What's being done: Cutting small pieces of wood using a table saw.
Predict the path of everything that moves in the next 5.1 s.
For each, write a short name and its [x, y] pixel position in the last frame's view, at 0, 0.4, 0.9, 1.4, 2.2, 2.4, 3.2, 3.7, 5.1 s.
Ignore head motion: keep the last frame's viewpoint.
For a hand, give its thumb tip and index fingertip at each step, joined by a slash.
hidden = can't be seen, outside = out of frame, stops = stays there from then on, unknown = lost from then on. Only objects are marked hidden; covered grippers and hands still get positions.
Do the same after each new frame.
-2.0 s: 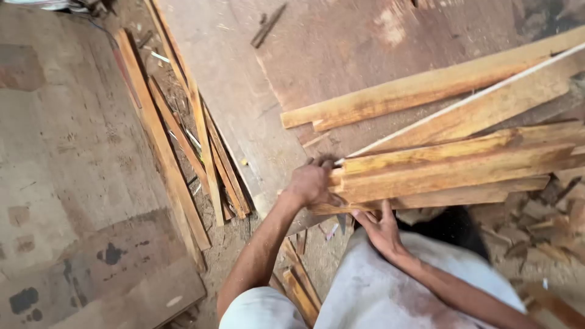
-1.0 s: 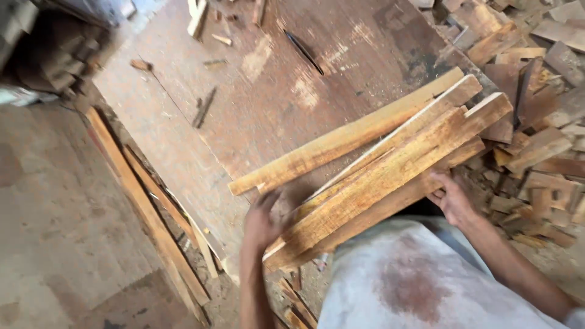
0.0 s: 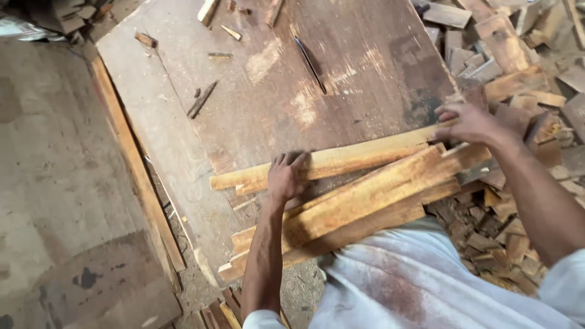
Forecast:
long notched wooden plank: [334, 160] [318, 157] [310, 152] [307, 150] [285, 159] [274, 153] [271, 131] [263, 119] [280, 183]
left hand: [308, 183]/[306, 153] [279, 171]/[278, 168] [298, 177]/[292, 147] [297, 178]/[292, 147] [285, 183]/[268, 155] [294, 172]/[276, 141] [295, 141]/[281, 114] [288, 128]/[279, 103] [298, 188]/[286, 168]
right hand: [436, 139]/[441, 116] [431, 134]/[419, 110] [422, 109]/[380, 118] [415, 117]/[383, 119] [399, 131]/[375, 109] [368, 136]/[356, 114] [365, 106]/[360, 91] [358, 88]/[354, 74] [352, 168]/[354, 158]

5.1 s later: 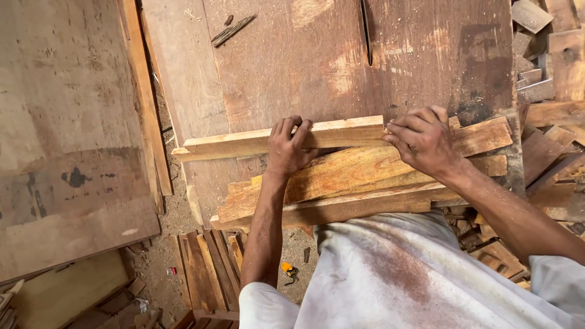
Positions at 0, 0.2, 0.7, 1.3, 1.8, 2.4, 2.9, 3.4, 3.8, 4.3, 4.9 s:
long notched wooden plank: [306, 138] [307, 138] [300, 118] [319, 141] [350, 127] [355, 116] [358, 113] [345, 157] [332, 195] [319, 203] [299, 105]
left hand: [316, 147]/[310, 123] [314, 148]/[311, 123] [315, 128]/[313, 97] [350, 119]/[337, 117] [370, 106]/[348, 105] [374, 95]/[350, 97] [376, 84]/[354, 89] [353, 178]/[326, 158] [316, 195]/[314, 195] [324, 201]/[321, 188] [310, 116]/[314, 86]
right hand: [384, 142]/[389, 131] [385, 144]/[390, 133] [399, 110]/[399, 83] [408, 61]/[398, 43] [403, 24]/[391, 11] [395, 5]/outside outside [425, 107]/[422, 82] [402, 185]/[398, 168] [406, 174]/[401, 168] [395, 100]/[394, 68]

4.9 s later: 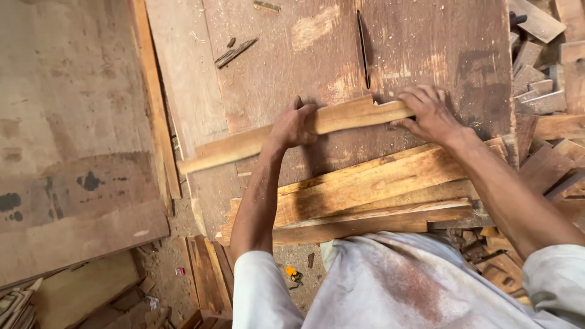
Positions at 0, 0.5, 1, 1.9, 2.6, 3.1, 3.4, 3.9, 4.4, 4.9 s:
long notched wooden plank: [302, 128] [298, 137] [24, 196] [488, 98] [456, 74] [458, 66] [458, 69] [468, 124] [351, 157] [315, 125]
left hand: [312, 139]/[317, 109] [309, 151]/[307, 119] outside/[16, 136] [336, 146]/[316, 121] [340, 117]/[339, 95] [345, 108]/[341, 87] [343, 109]/[341, 93] [369, 191]/[335, 155] [292, 178]/[277, 154] [303, 154]/[285, 118]
right hand: [397, 125]/[396, 95] [397, 154]/[407, 124] [322, 223]/[326, 177] [521, 114]/[512, 74] [451, 100]/[444, 73] [452, 91]/[446, 63] [455, 92]/[449, 67] [424, 154]/[412, 140] [370, 168]/[357, 161] [424, 115]/[422, 93]

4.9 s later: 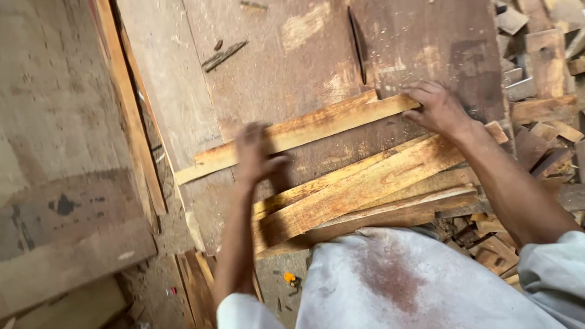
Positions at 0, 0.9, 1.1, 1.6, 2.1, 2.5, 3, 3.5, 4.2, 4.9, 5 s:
long notched wooden plank: [300, 131] [288, 109] [289, 100] [286, 112] [295, 170] [430, 26] outside hidden hidden hidden hidden
yellow notched wooden plank: [370, 186] [370, 186] [370, 186] [370, 186] [370, 186] [370, 186] [370, 186] [350, 164] [282, 151] [283, 139] [281, 137]
left hand: [290, 161]/[269, 126] [297, 126]/[280, 91] [291, 118]/[280, 83] [277, 118]/[277, 95] [293, 176]/[290, 160] [375, 207]/[375, 192] [335, 182]/[334, 142] [327, 196]/[308, 157] [243, 163]/[241, 141] [241, 144]/[245, 134] [241, 143]/[246, 134]
right hand: [405, 114]/[401, 93] [393, 97]/[392, 84] [391, 87]/[389, 72] [392, 100]/[386, 75] [408, 190]/[416, 156] [437, 248]/[453, 233] [455, 260]/[444, 265] [501, 242]/[508, 245] [311, 166]/[302, 132] [307, 148]/[303, 114] [306, 147]/[303, 113]

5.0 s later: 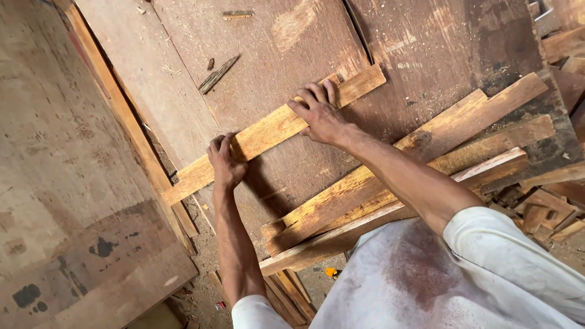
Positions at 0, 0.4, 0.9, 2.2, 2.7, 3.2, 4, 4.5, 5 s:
long notched wooden plank: hidden hidden hidden hidden hidden outside outside [528, 84] outside
yellow notched wooden plank: [272, 131] [271, 125] [269, 123] [239, 103] [200, 96] [357, 100] [581, 106] outside outside
left hand: [238, 145]/[241, 136] [238, 155]/[235, 130] [232, 147]/[233, 128] [213, 134]/[203, 110] [214, 107]/[207, 102] unknown
right hand: [301, 136]/[290, 103] [300, 128]/[287, 96] [299, 127]/[286, 96] [270, 100]/[254, 68] [243, 97]/[216, 67] [376, 176]/[414, 142] [554, 188]/[541, 187] [522, 83]/[518, 91] [525, 108]/[530, 108]

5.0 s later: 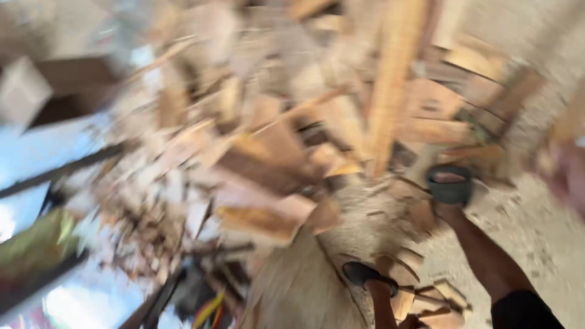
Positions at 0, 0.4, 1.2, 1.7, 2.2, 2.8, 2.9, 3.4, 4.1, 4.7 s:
long notched wooden plank: [567, 123] [520, 262] outside outside outside outside outside outside outside outside
left hand: outside/[431, 308] outside outside outside outside outside outside outside outside outside
right hand: [423, 182]/[435, 175] outside outside outside outside outside outside outside outside outside

